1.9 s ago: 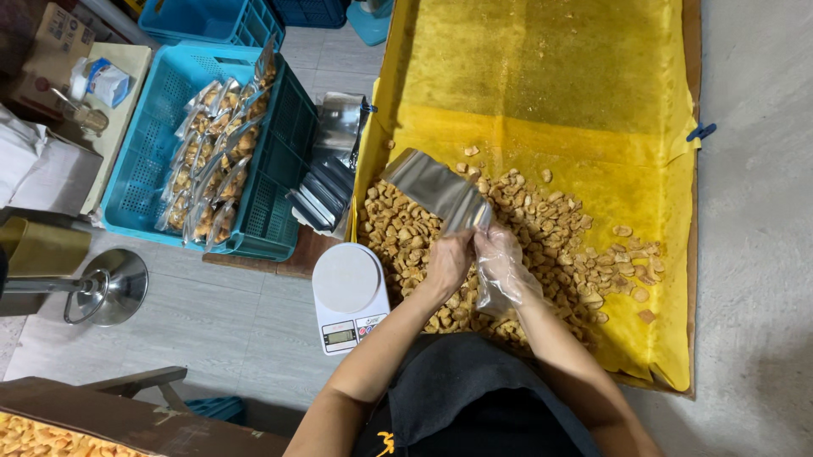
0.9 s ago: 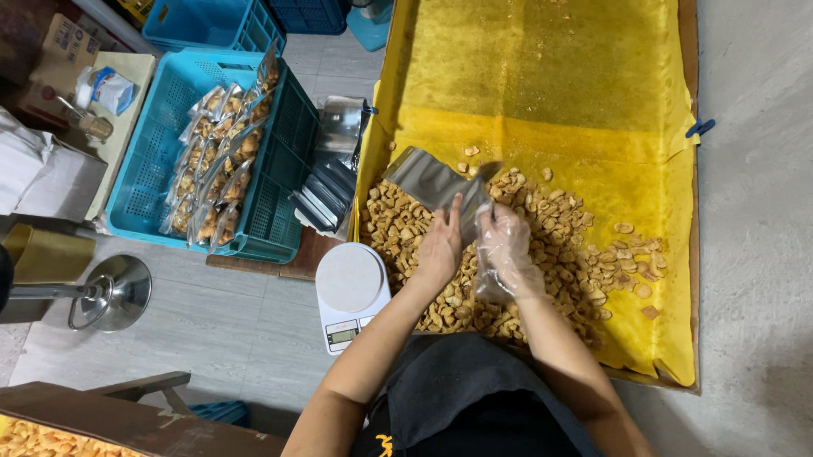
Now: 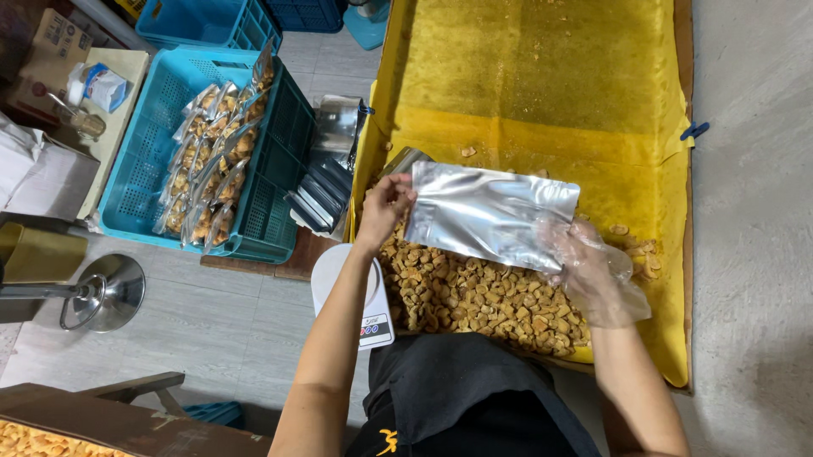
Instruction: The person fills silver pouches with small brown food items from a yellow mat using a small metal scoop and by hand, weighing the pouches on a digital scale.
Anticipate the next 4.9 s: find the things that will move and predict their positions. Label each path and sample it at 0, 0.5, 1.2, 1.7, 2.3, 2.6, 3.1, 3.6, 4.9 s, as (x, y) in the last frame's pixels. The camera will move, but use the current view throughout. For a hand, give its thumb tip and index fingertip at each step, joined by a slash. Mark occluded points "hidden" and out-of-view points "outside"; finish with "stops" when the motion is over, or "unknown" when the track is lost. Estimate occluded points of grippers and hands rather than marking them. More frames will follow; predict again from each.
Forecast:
silver pouch with clear front: (490, 216) (489, 204) (486, 201) (497, 209) (472, 204) (413, 199) (397, 197) (421, 202) (511, 218)
left hand: (412, 196)/(411, 183) (424, 189)/(417, 181) (422, 183)/(423, 186) (430, 188)/(435, 191) (442, 207)/(473, 188) (390, 219)/(412, 175) (376, 213)/(395, 171) (403, 218)/(423, 175) (518, 244)/(505, 188)
right hand: (570, 251)/(546, 226) (539, 223)/(531, 209) (527, 227)/(522, 223) (578, 242)/(556, 231) (493, 210)/(485, 195) (445, 257)/(452, 224) (401, 292)/(396, 268) (471, 278)/(468, 263) (539, 196)/(530, 189)

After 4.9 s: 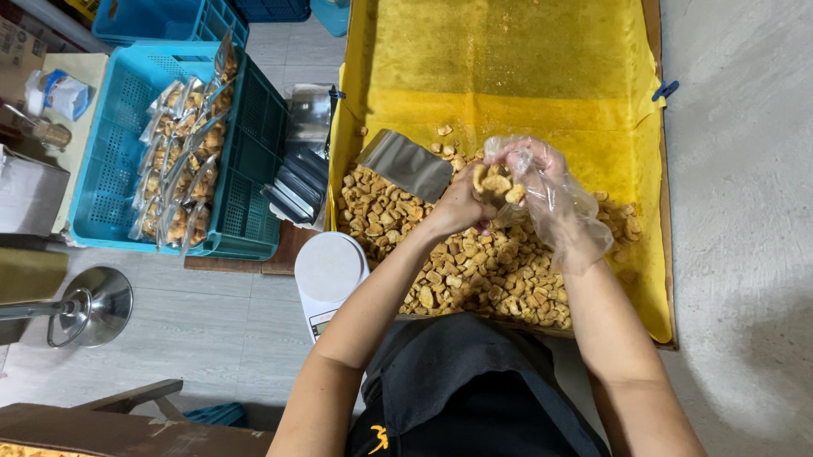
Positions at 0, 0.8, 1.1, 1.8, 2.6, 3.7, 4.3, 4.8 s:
silver pouch with clear front: (493, 193) (488, 191) (479, 198) (451, 219) (501, 190) (498, 187) (478, 192) (470, 188)
left hand: (502, 218)/(485, 163) (490, 214)/(479, 161) (476, 217)/(470, 169) (446, 240)/(448, 199) (504, 213)/(487, 162) (494, 209)/(492, 157) (474, 209)/(477, 160) (463, 209)/(457, 160)
right hand: (516, 166)/(508, 160) (483, 177)/(493, 196) (539, 173)/(530, 164) (498, 273)/(494, 244) (547, 160)/(548, 146) (545, 114)/(525, 143) (605, 161)/(605, 160) (551, 173)/(581, 159)

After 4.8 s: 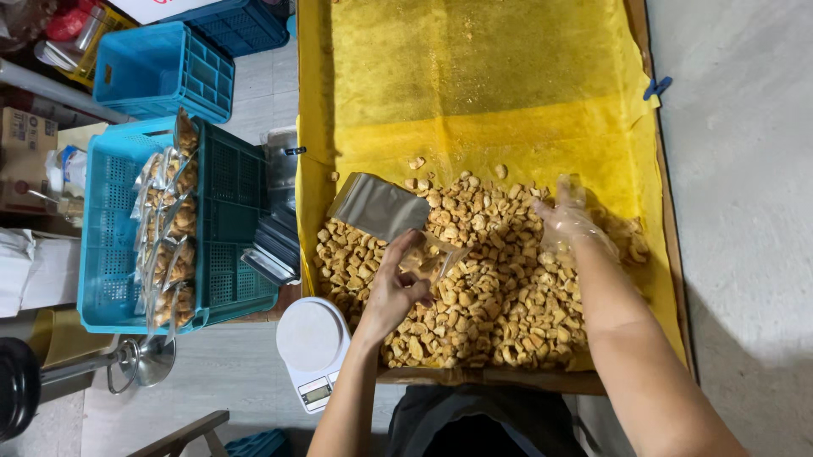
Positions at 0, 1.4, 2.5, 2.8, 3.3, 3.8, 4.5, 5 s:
silver pouch with clear front: (431, 260) (445, 251) (431, 258) (420, 263) (417, 259) (439, 251) (424, 276) (414, 284)
left hand: (426, 287)/(412, 231) (445, 272)/(438, 218) (421, 275)/(421, 226) (410, 280)/(411, 232) (409, 281)/(407, 229) (428, 271)/(427, 222) (414, 288)/(423, 244) (388, 294)/(416, 260)
right hand: (532, 200)/(566, 175) (437, 205)/(430, 209) (474, 235)/(476, 213) (467, 290)/(469, 279) (476, 286)/(472, 278) (423, 261)/(408, 247) (470, 292)/(466, 272) (477, 305)/(477, 292)

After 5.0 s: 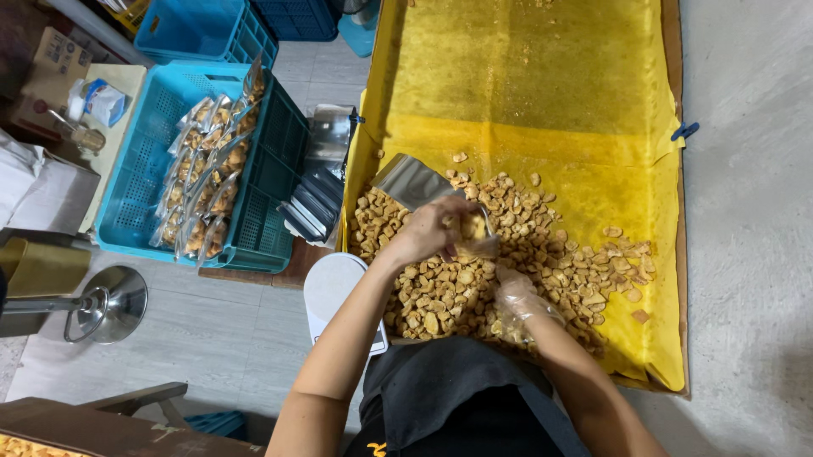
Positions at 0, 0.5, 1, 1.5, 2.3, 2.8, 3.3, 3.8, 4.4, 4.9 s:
silver pouch with clear front: (474, 231) (466, 226) (473, 218) (474, 219) (451, 217) (465, 209) (475, 216) (463, 226) (418, 233) (419, 241)
left hand: (448, 235)/(481, 210) (450, 231)/(464, 200) (465, 221)/(485, 189) (461, 219)/(477, 189) (434, 206)/(442, 177) (448, 215)/(463, 179) (464, 220)/(472, 192) (444, 228)/(461, 200) (399, 239)/(410, 209) (401, 253)/(412, 221)
right hand: (491, 295)/(492, 285) (503, 220)/(503, 190) (492, 220)/(495, 221) (477, 213)/(483, 171) (496, 291)/(502, 272) (514, 255)/(502, 234) (493, 217)/(460, 184) (501, 197)/(493, 180) (474, 245)/(471, 251) (475, 266)/(471, 266)

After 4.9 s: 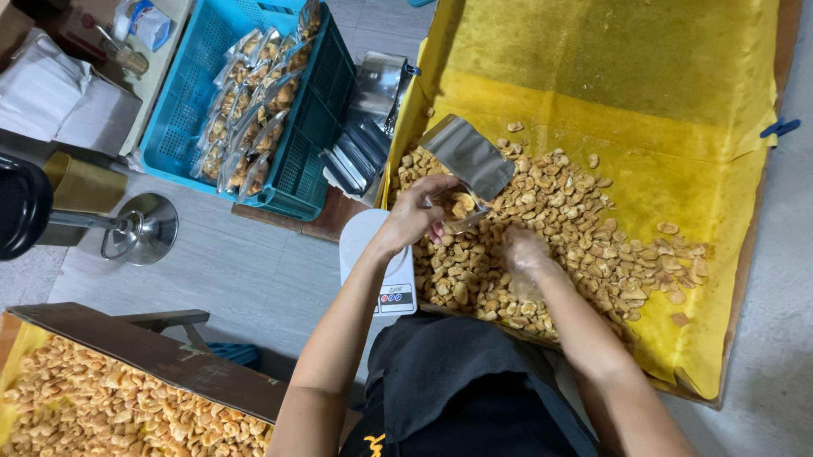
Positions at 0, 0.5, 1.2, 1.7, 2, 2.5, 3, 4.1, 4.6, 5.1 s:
silver pouch with clear front: (460, 207) (472, 203) (338, 240) (320, 250) (316, 251) (328, 244) (364, 190) (501, 22) (495, 18) (487, 56)
left hand: (439, 217)/(456, 185) (451, 211)/(471, 180) (311, 253)/(311, 218) (301, 258)/(291, 225) (269, 258)/(271, 246) (335, 269)/(307, 231) (337, 164)/(332, 168) (474, 64)/outside (493, 63)/outside (489, 120)/(431, 17)
right hand: (507, 241)/(502, 241) (516, 196)/(501, 177) (480, 194)/(469, 185) (449, 211)/(437, 203) (452, 208)/(440, 201) (464, 206)/(453, 195) (437, 243)/(429, 232) (534, 133)/(508, 110) (523, 131)/(502, 110) (519, 147)/(498, 120)

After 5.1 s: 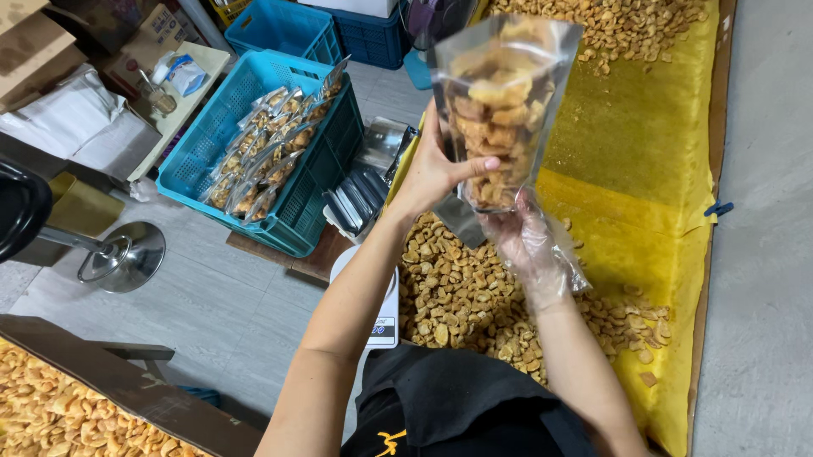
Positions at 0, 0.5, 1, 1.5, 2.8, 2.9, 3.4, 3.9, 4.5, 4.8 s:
silver pouch with clear front: (499, 114) (456, 189) (456, 196) (481, 197) (514, 185) (509, 174) (538, 167) (504, 180) (485, 313) (486, 316)
left hand: (498, 163)/(456, 81) (455, 227)/(438, 185) (455, 235)/(437, 194) (476, 239)/(464, 204) (505, 231)/(494, 184) (503, 218)/(492, 177) (529, 225)/(492, 118) (517, 131)/(500, 129) (495, 264)/(471, 260) (502, 269)/(479, 260)
right hand: (518, 192)/(501, 169) (532, 286)/(526, 273) (512, 263)/(510, 252) (576, 215)/(573, 195) (599, 131)/(594, 115) (640, 150)/(644, 147) (547, 228)/(519, 207) (544, 241)/(504, 215) (517, 272)/(501, 241) (517, 265)/(504, 244)

